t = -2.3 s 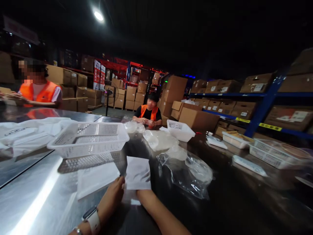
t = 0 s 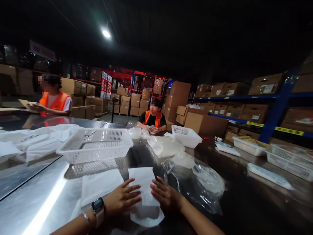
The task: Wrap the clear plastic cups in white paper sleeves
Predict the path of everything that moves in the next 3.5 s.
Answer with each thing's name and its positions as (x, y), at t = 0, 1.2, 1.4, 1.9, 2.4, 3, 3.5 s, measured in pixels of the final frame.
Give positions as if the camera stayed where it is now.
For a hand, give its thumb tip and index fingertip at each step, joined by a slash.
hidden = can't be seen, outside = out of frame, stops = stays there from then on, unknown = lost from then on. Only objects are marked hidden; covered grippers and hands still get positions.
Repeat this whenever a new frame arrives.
white paper sleeve: (144, 195) (142, 197) (139, 201) (134, 226) outside (133, 232) outside
left hand: (134, 203)/(145, 200) (132, 197)/(131, 199) (125, 206)/(131, 203) outside outside outside (110, 232)/outside
right hand: (158, 199)/(151, 194) (165, 185)/(156, 197) (162, 203)/(155, 212) outside outside outside outside

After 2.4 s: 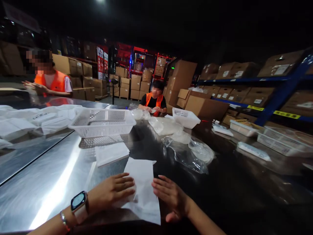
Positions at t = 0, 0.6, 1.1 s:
white paper sleeve: (142, 188) (140, 181) (142, 187)
left hand: (126, 197)/(138, 194) (128, 185)/(126, 188) (123, 181)/(123, 191)
right hand: (164, 222)/(152, 191) (155, 192)/(151, 197) (161, 187)/(160, 201)

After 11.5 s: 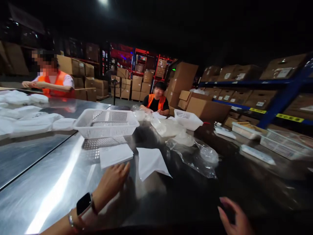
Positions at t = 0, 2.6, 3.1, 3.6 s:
white paper sleeve: (152, 163) hidden hidden (143, 186)

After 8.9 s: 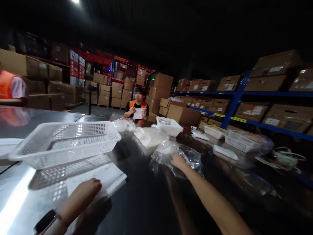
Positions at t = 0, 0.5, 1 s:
white paper sleeve: (100, 181) (107, 175) (115, 169)
clear plastic cup: (169, 157) (127, 170) (119, 178)
left hand: (93, 187)/(98, 194) (96, 181)/(110, 175) (99, 187)/(116, 167)
right hand: (172, 156)/(174, 157) (135, 178)/(132, 173) (128, 181)/(125, 183)

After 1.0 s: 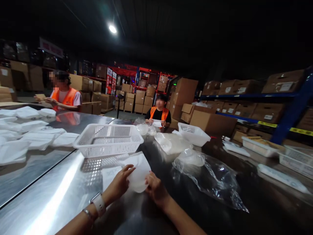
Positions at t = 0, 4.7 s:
white paper sleeve: (136, 170) (149, 176)
left hand: (123, 182)/(137, 168) (142, 186)/(137, 190)
right hand: (148, 184)/(145, 185) (140, 190)/(135, 187)

